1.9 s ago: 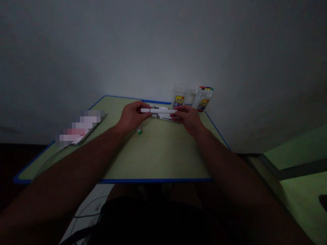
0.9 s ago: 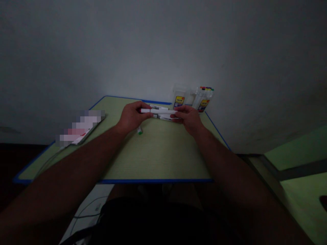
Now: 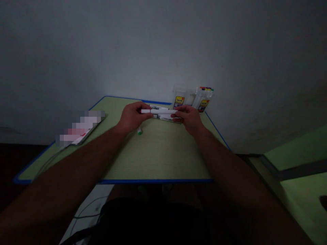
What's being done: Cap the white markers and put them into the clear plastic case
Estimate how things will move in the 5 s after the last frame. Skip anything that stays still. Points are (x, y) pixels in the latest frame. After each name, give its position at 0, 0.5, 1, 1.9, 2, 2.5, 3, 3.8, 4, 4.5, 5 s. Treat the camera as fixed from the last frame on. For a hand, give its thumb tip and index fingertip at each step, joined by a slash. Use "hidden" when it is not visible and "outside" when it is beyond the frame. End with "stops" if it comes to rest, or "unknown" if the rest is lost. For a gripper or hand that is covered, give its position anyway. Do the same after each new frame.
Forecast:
left hand: (153, 115)/(150, 110) (153, 112)/(149, 108) (145, 105)/(148, 105) (153, 111)/(155, 106) (153, 109)/(154, 106) (143, 110)/(147, 106) (144, 110)/(148, 108) (154, 117)/(154, 112) (153, 116)/(152, 113) (154, 115)/(151, 111) (152, 111)/(149, 107)
right hand: (174, 112)/(177, 110) (172, 113)/(175, 111) (172, 109)/(175, 111) (175, 114)/(174, 114) (175, 114)/(175, 113) (168, 113)/(172, 109) (166, 114)/(170, 110) (167, 116)/(170, 116) (167, 117)/(170, 116) (169, 115)/(171, 113) (169, 118)/(170, 113)

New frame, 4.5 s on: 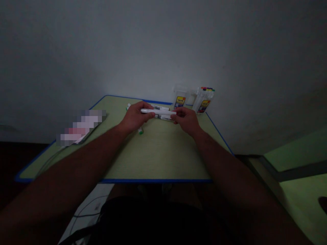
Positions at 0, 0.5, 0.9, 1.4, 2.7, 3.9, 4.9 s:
white marker with red ends: (159, 112) (163, 111) (164, 114) (176, 111) (166, 110) (225, 83) (203, 96)
left hand: (155, 115)/(152, 111) (152, 110)/(150, 107) (158, 112)/(154, 109) (157, 116)/(156, 110) (153, 116)/(151, 112) (154, 115)/(153, 116) (155, 117)/(154, 118)
right hand: (170, 115)/(172, 113) (169, 118)/(171, 113) (166, 120)/(165, 115) (169, 115)/(173, 112) (179, 106)/(180, 107) (246, 74)/(251, 72) (204, 88)/(207, 88)

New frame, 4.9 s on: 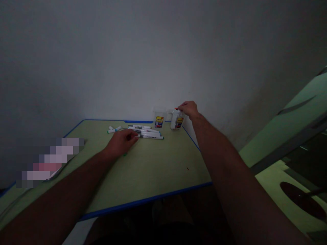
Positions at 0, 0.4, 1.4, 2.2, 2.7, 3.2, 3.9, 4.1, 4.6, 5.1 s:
left hand: (138, 138)/(138, 138) (137, 138)/(138, 138) (136, 138)/(136, 138) (115, 132)/(120, 131) (116, 132)/(120, 130) (106, 126)/(108, 123) (124, 132)/(126, 129) (131, 139)/(135, 132) (136, 141)/(139, 134) (133, 139)/(135, 134)
right hand: (178, 109)/(180, 108) (178, 110)/(179, 109) (181, 105)/(179, 107) (162, 131)/(158, 130) (160, 133)/(156, 133) (160, 134)/(157, 134) (159, 136)/(155, 134) (159, 137)/(155, 135) (158, 140)/(154, 136) (159, 141)/(155, 136)

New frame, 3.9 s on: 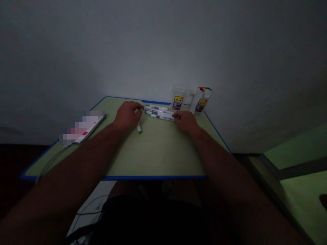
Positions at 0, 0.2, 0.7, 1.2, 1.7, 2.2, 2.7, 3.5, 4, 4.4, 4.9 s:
white marker with green end: (168, 118) (168, 118) (168, 119) (168, 121) (168, 121) (168, 121) (169, 114) (174, 115) stops
white cap with green tip: (153, 116) (153, 116) (153, 117) (149, 118) (147, 122) (143, 112) stops
left hand: (140, 110)/(143, 107) (147, 118)/(151, 112) (151, 121)/(155, 115) (148, 119)/(151, 114) (146, 121)/(148, 120) (145, 113)/(147, 111) (143, 112)/(144, 109) (145, 112)/(145, 109) stops
right hand: (176, 118)/(172, 116) (175, 119)/(171, 117) (175, 122)/(171, 118) (175, 123)/(171, 118) (173, 124)/(171, 119) (173, 124)/(171, 121) (171, 118)/(169, 116) (173, 113)/(171, 109) (173, 114)/(170, 110) stops

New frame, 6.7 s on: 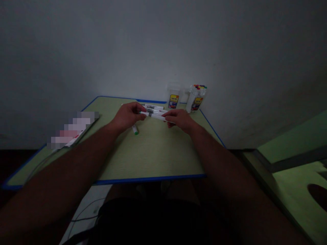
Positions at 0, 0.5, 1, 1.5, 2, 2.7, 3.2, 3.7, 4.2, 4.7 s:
left hand: (146, 117)/(145, 112) (148, 118)/(146, 113) (152, 117)/(150, 113) (148, 119)/(150, 117) (146, 118)/(148, 116) (146, 116)/(145, 111) (146, 117)/(146, 113) (146, 117)/(146, 113) (152, 114)/(148, 109) (150, 115)/(146, 111)

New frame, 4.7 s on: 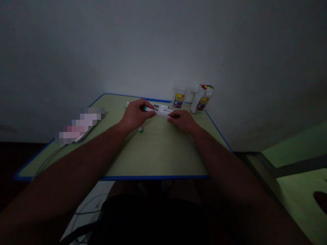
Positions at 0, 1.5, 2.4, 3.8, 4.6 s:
white marker with green end: (165, 114) (164, 113) (164, 113) (159, 110) (158, 111)
white cap with green tip: (149, 110) (147, 114) (146, 110) (139, 104) (139, 108)
left hand: (155, 113)/(152, 110) (152, 117)/(152, 113) (154, 115)/(152, 110) (154, 110)/(147, 104) (153, 113)/(151, 108)
right hand: (167, 120)/(167, 118) (164, 115)/(166, 111) (169, 118)/(169, 114) (167, 115)/(169, 113) (168, 114)/(167, 111)

